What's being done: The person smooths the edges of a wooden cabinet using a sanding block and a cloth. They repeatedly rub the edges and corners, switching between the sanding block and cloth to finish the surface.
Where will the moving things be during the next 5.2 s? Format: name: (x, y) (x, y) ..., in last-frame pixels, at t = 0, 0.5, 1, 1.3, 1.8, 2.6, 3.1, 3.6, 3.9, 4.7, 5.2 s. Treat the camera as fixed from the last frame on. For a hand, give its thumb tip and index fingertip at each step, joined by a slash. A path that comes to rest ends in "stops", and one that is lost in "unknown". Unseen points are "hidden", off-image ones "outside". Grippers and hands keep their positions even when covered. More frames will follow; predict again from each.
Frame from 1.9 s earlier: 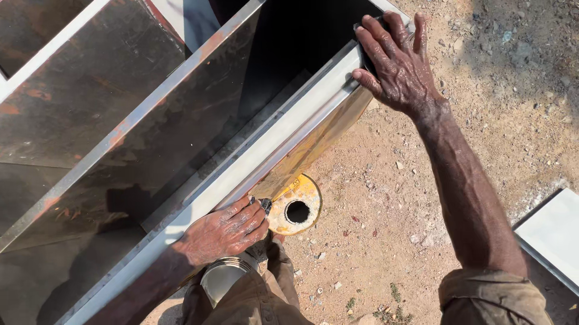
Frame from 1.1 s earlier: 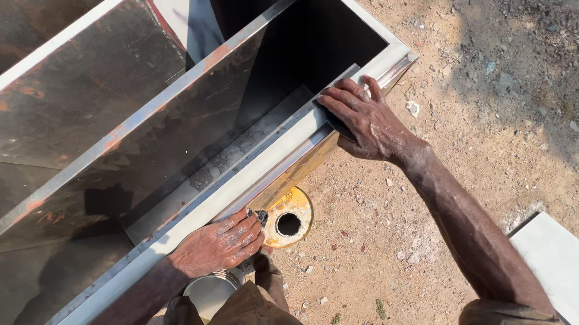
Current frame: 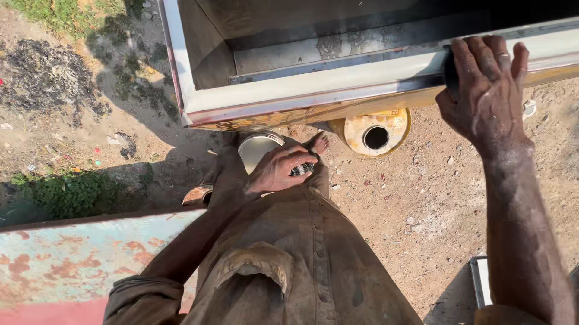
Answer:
black sanding block: (451, 72) (297, 95) (288, 100) (297, 98) (273, 102) (326, 98) (247, 104) (249, 102) (391, 95) hidden hidden
black-and-white striped cloth: (301, 168) (194, 152) (201, 153) (199, 151) (199, 145) (197, 145) (197, 149) (194, 150) (190, 156) (281, 165) (342, 146)
left hand: (309, 175)/(314, 159) (206, 152)/(202, 138) (211, 152)/(209, 138) (209, 150)/(207, 136) (207, 147)/(207, 132) (208, 147)/(208, 130) (209, 151)/(206, 138) (204, 152)/(203, 138) (202, 158)/(203, 143) (288, 174)/(295, 158) (318, 164)/(344, 153)
right hand: (445, 87)/(458, 37) (288, 108)/(279, 71) (276, 114)/(267, 80) (286, 114)/(274, 80) (286, 117)/(273, 79) (302, 109)/(303, 64) (248, 130)/(264, 89) (254, 132)/(264, 96) (393, 78)/(427, 52) (411, 42)/(467, 41) (496, 29)/(551, 36)

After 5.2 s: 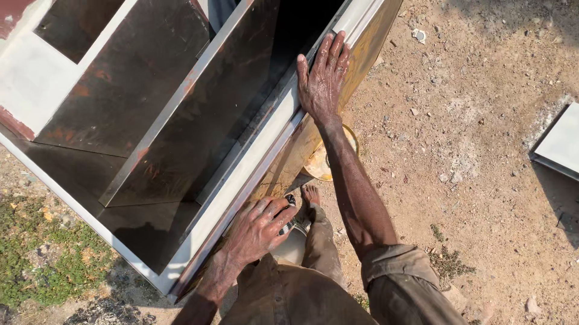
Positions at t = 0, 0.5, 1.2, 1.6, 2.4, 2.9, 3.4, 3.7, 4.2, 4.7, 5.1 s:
black sanding block: hidden hidden (337, 46) (346, 33) outside (287, 121) (212, 238) (211, 245) (222, 223) (194, 263) (207, 239)
black-and-white striped cloth: (288, 206) (287, 189) (284, 195) (283, 197) (287, 189) (300, 184) (257, 297) (236, 295) (218, 311) (214, 312) (214, 307)
left hand: (286, 232)/(292, 209) (282, 210)/(292, 196) (278, 222)/(289, 203) (278, 223)/(287, 204) (286, 219)/(294, 198) (303, 199)/(301, 194) (266, 297)/(254, 284) (244, 293)/(233, 283) (226, 306)/(216, 297) (221, 308)/(210, 299) (223, 303)/(213, 292)

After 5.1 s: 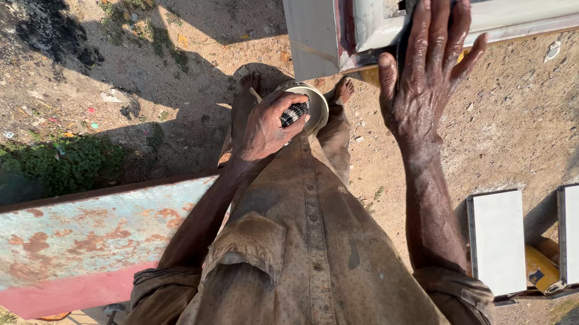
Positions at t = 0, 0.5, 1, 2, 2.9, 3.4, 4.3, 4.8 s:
black sanding block: (405, 41) (373, 32) (405, 31) outside hidden hidden outside outside
black-and-white striped cloth: (293, 113) (299, 114) (312, 125) (350, 130) (482, 78) (443, 77) (463, 75) (486, 73)
left hand: (307, 116)/(303, 98) (312, 119)/(308, 101) (321, 130)/(319, 114) (357, 137)/(364, 119) (459, 92)/(495, 84) (413, 100)/(451, 84) (439, 98)/(469, 85) (462, 97)/(493, 86)
right hand: (363, 66)/(395, 19) (379, 51)/(417, 9) (373, 66)/(423, 30) (545, 20)/outside outside outside outside outside

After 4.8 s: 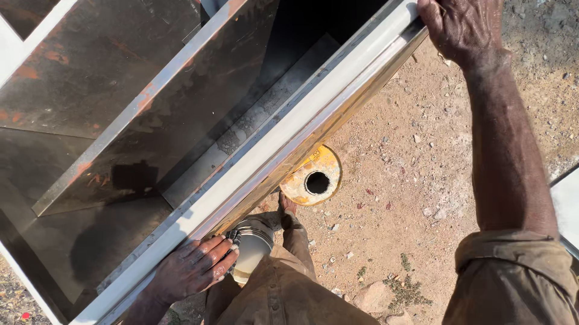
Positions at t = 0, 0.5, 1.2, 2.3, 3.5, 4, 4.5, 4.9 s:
black sanding block: (372, 53) (364, 66) (151, 268) (151, 274) (299, 129) (338, 75) (352, 64) (367, 49)
black-and-white striped cloth: (233, 240) (241, 233) (215, 308) (195, 317) (194, 318) (251, 228) (245, 226) (242, 228)
left hand: (224, 269)/(237, 251) (230, 254)/(242, 244) (224, 311)/(217, 291) (202, 319)/(194, 303) (205, 321)/(201, 301) (240, 263)/(251, 245) (230, 262)/(249, 240) (229, 259)/(245, 241)
right hand: (411, 16)/outside (338, 96)/(338, 47) (158, 279)/(132, 252) (167, 283)/(138, 257) (302, 151)/(277, 108) (329, 103)/(336, 60) (363, 71)/(373, 24) (385, 50)/(389, 13)

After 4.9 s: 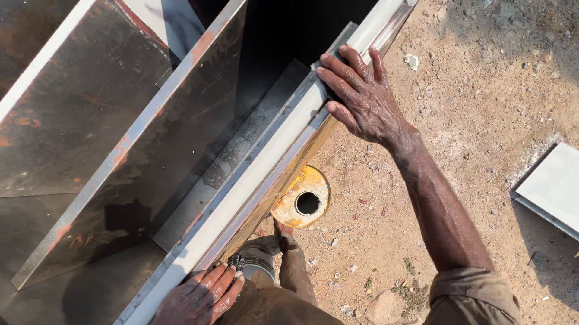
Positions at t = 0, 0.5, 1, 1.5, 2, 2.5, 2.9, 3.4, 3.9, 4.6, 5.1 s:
black sanding block: (327, 77) (352, 56) (379, 33) (389, 24) (345, 82) (192, 264) (160, 307) (152, 314) (271, 279) (267, 284) (264, 288)
black-and-white striped cloth: (235, 264) (236, 263) (237, 261) (239, 261) (244, 251) (231, 308) outside outside outside (253, 287) outside
left hand: (225, 298)/(239, 277) (225, 305)/(240, 278) (231, 298)/(242, 277) (233, 296)/(244, 275) (237, 281)/(248, 267) (285, 273)/(280, 264) outside/(223, 323) outside (229, 321)/(230, 316) (267, 268)/(264, 267) (221, 318)/(212, 304)
right hand: (343, 77)/(342, 42) (363, 50)/(364, 12) (364, 65)/(354, 34) (391, 53)/(365, 25) (360, 99)/(327, 71) (206, 275)/(165, 259) (172, 312)/(126, 303) (179, 304)/(142, 297) (278, 286)/(270, 273) (251, 276)/(251, 272) (259, 294)/(256, 280)

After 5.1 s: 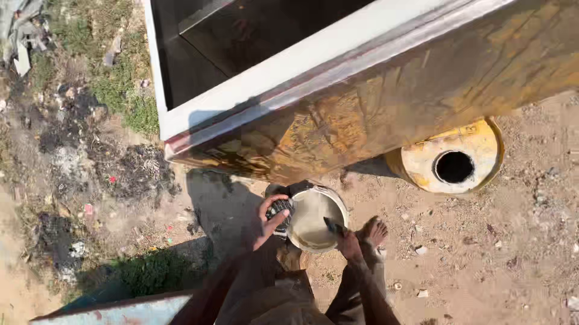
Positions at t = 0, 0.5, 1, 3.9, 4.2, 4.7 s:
black sanding block: (334, 227) (351, 215) (348, 252) (453, 252) (436, 246) (369, 228)
black-and-white striped cloth: (280, 214) (209, 131) (389, 77) outside (514, 38) (204, 164)
left hand: (293, 209)/(290, 193) (231, 141)/(206, 118) (374, 94)/(391, 52) outside (480, 58)/(533, 4) (204, 187)/(204, 158)
right hand: (324, 229)/(331, 214) (354, 214)/(345, 200) (350, 249)/(349, 233) (453, 243)/(444, 232) (436, 240)/(431, 229) (369, 224)/(364, 219)

